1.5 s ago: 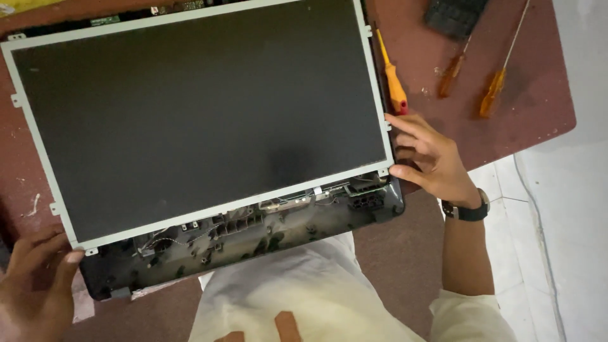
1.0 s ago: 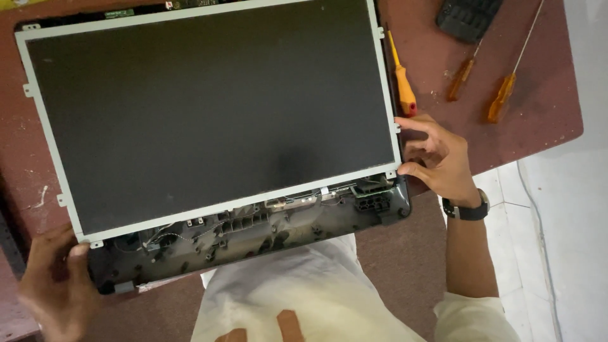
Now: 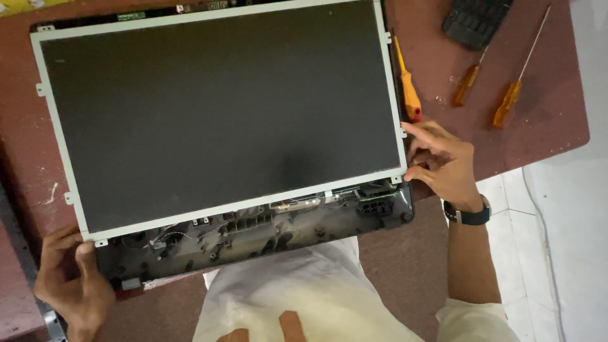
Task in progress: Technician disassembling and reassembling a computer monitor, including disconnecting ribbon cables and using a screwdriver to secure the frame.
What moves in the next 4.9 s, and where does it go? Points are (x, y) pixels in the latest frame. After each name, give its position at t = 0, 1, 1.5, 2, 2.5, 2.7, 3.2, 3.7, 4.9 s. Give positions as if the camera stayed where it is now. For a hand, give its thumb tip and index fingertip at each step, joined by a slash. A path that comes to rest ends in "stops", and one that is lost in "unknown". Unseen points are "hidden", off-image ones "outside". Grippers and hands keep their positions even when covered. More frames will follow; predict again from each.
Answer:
LCD monitor panel with silver frame: (220, 116) (244, 117) (249, 114) (245, 113) (244, 116) (246, 109) (265, 103) (246, 113) (238, 128)
left hand: (85, 243)/(87, 232) (89, 253)/(101, 237) (99, 243)/(104, 238) (98, 240)/(99, 231) (105, 237)/(81, 207) (106, 225)/(117, 219) (77, 213)/(53, 174) (60, 31)/(67, 44) (52, 41)/(46, 52)
right hand: (403, 177)/(408, 125) (405, 173)/(410, 127) (407, 173)/(410, 126) (407, 175)/(412, 127) (402, 173)/(408, 126) (408, 168)/(413, 110) (409, 133)/(412, 102) (403, 126)/(403, 105) (398, 131)/(401, 113)

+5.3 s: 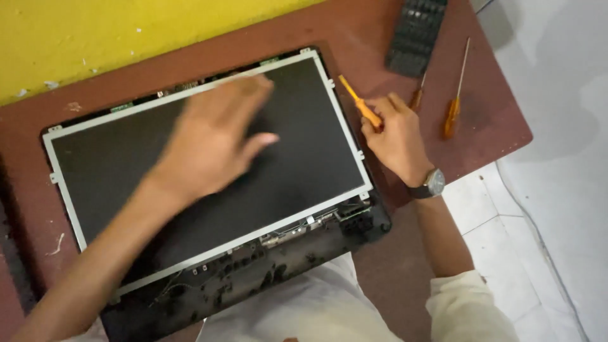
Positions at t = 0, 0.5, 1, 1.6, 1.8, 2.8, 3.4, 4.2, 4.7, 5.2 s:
yellow screwdriver with red cap: (364, 107) (452, 41) (444, 41) (409, 62) (382, 78) (438, 37) (382, 76) (468, 45) (447, 19) outside
left hand: (276, 138)/(268, 87) (341, 73)/(341, 74) (340, 70)/(340, 69) (337, 87)/(335, 37) (313, 104)/(321, 100) (273, 92)/(285, 72) (314, 103)/(314, 67) (307, 128)/(317, 119) (312, 124)/(319, 118) (311, 120)/(314, 104)
right hand: (371, 120)/(364, 105) (451, 32)/(478, 21) (444, 33)/(468, 20) (416, 55)/(442, 42) (389, 68)/(413, 48) (439, 30)/(463, 10) (389, 68)/(411, 46) (470, 30)/(492, 24) (451, 0)/outside outside

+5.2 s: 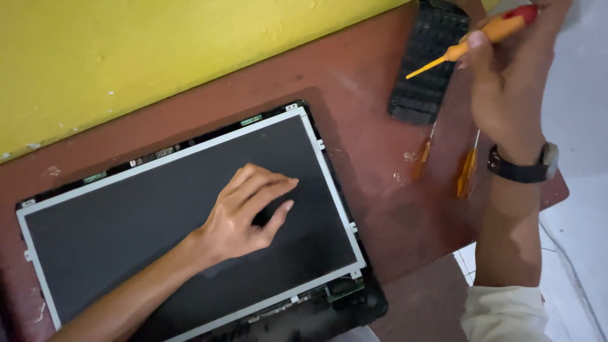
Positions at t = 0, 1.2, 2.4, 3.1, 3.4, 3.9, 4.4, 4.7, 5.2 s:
LCD monitor panel with silver frame: (192, 233) (192, 233) (196, 243) (186, 249) stops
yellow screwdriver with red cap: (470, 44) (429, 86) (404, 121) (417, 151) (413, 150) (398, 209) (334, 226) (330, 221) (330, 180)
left hand: (292, 201)/(295, 185) (266, 188)/(234, 141) (259, 156)/(245, 127) (285, 205)/(287, 186) (283, 196)/(275, 189) (267, 182)/(267, 188) (261, 200)/(238, 206) (260, 200)/(236, 209) (249, 195)/(230, 206)
right hand: (476, 28)/outside (431, 81)/(463, 48) (405, 113)/(440, 88) (431, 141)/(459, 131) (429, 140)/(456, 127) (415, 203)/(449, 189) (341, 226)/(368, 215) (340, 219)/(361, 206) (343, 177)/(357, 158)

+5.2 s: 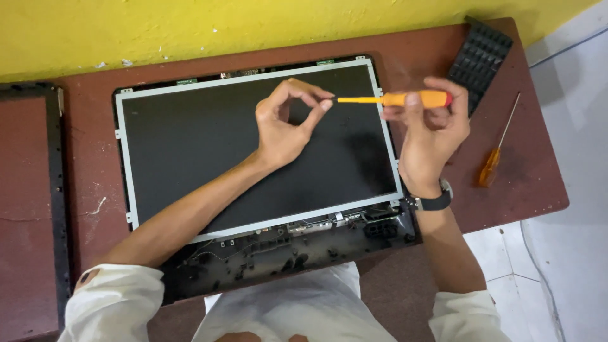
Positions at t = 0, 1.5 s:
yellow screwdriver with red cap: (399, 100) (388, 16)
left hand: (334, 99)/(318, 106) (341, 68)/(362, 65)
right hand: (413, 94)/(426, 81) (399, 5)/outside

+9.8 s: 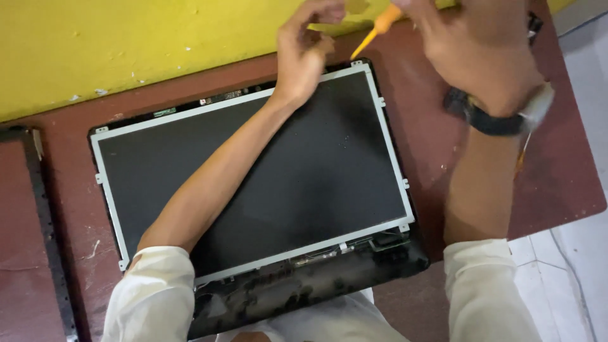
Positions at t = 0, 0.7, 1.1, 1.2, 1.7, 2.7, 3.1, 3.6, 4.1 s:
yellow screwdriver with red cap: hidden (323, 58) (227, 109) (205, 122) (169, 140) (156, 168) (149, 164) (158, 154) (117, 153)
left hand: (327, 47)/(343, 13) (275, 58)/(305, 59) (201, 160)/(202, 131) (192, 170)/(191, 147) (169, 174)/(155, 183) (172, 167)/(158, 181) (155, 163)/(140, 181) (126, 165)/(55, 156) (84, 185)/(61, 156)

